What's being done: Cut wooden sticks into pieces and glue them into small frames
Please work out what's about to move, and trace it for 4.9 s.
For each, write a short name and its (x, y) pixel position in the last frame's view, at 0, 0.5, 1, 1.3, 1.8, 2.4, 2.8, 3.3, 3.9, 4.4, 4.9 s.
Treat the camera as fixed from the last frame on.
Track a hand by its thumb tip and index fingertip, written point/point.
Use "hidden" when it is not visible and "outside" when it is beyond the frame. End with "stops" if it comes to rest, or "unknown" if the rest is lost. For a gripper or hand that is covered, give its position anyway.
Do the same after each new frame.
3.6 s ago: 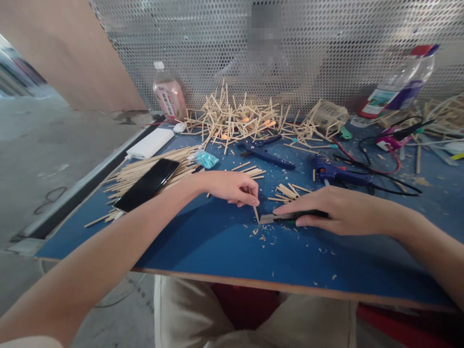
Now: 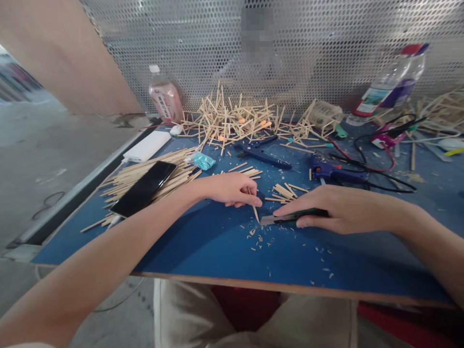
green and black utility knife: (288, 215) (287, 213) (289, 217) (289, 217) (290, 219) (291, 219) (290, 220) (295, 214) (292, 210) (297, 209) (290, 209)
left hand: (264, 207)/(249, 205) (264, 206)/(249, 205) (265, 206)/(254, 200) (255, 170)/(244, 168) (171, 180)/(149, 163) (175, 178)/(150, 162) (173, 178)/(148, 161) (261, 202)/(259, 203) (258, 200)/(256, 204) (260, 211)/(259, 215) (260, 215)/(257, 214)

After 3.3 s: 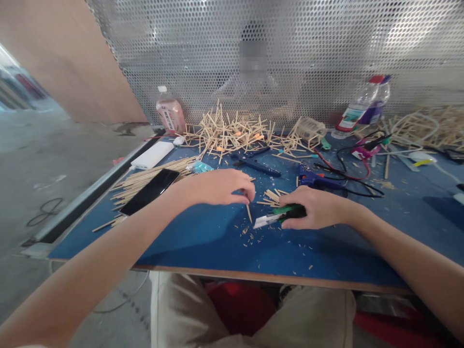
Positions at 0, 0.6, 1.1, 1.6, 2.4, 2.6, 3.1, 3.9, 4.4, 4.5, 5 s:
green and black utility knife: (281, 215) (278, 211) (283, 210) (277, 210) (268, 213) (269, 213) (271, 215) stops
left hand: (251, 203)/(250, 205) (250, 202)/(248, 206) (251, 212)/(251, 215) (251, 215)/(249, 214) (249, 208)/(247, 212) (250, 208)/(243, 210) (250, 208)/(243, 209) (248, 209)/(244, 210) stops
right hand: (283, 227)/(279, 214) (279, 222)/(274, 213) (278, 215)/(294, 216) (279, 216)/(268, 203) (278, 214)/(259, 212) unknown

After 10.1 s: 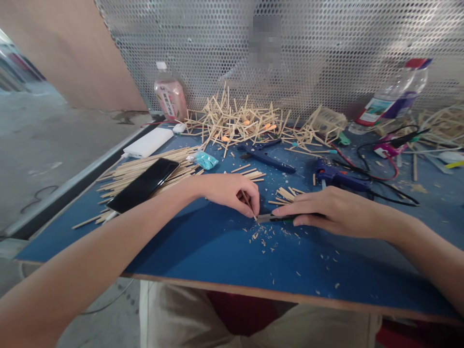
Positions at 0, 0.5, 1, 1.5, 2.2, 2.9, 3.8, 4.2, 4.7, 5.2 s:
green and black utility knife: (291, 217) (292, 217) (293, 219) (291, 208) (289, 190) stops
short wooden stick: (251, 208) (251, 208) (250, 209) (260, 203) (244, 201) stops
left hand: (253, 218)/(257, 219) (253, 218)/(256, 219) (253, 218)/(257, 219) (261, 210)/(263, 213) (218, 295)/(222, 227) (227, 313)/(226, 228) outside/(287, 266) (228, 316)/(236, 236) (276, 319)/(280, 255) outside/(277, 269)

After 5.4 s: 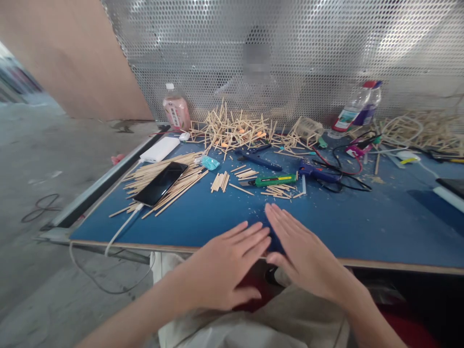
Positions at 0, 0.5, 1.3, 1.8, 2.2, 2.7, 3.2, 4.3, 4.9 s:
green and black utility knife: (273, 180) (273, 180) (273, 180) (273, 180) (273, 180) (273, 180) (273, 181) (336, 204) (319, 212)
short wooden stick: (241, 189) (241, 189) (241, 189) (241, 189) (243, 191) (244, 193) (245, 194) (246, 204) (246, 204)
left hand: (264, 295)/(274, 242) (290, 311)/(290, 246) (256, 273)/(267, 251) (275, 240)/(286, 234) (360, 231)/(355, 183) (284, 215)/(279, 210) (237, 190)/(237, 192) (249, 176)/(242, 172) (246, 177)/(238, 175)
right hand: (266, 257)/(267, 211) (286, 241)/(284, 204) (256, 275)/(250, 220) (305, 335)/(277, 330) unknown

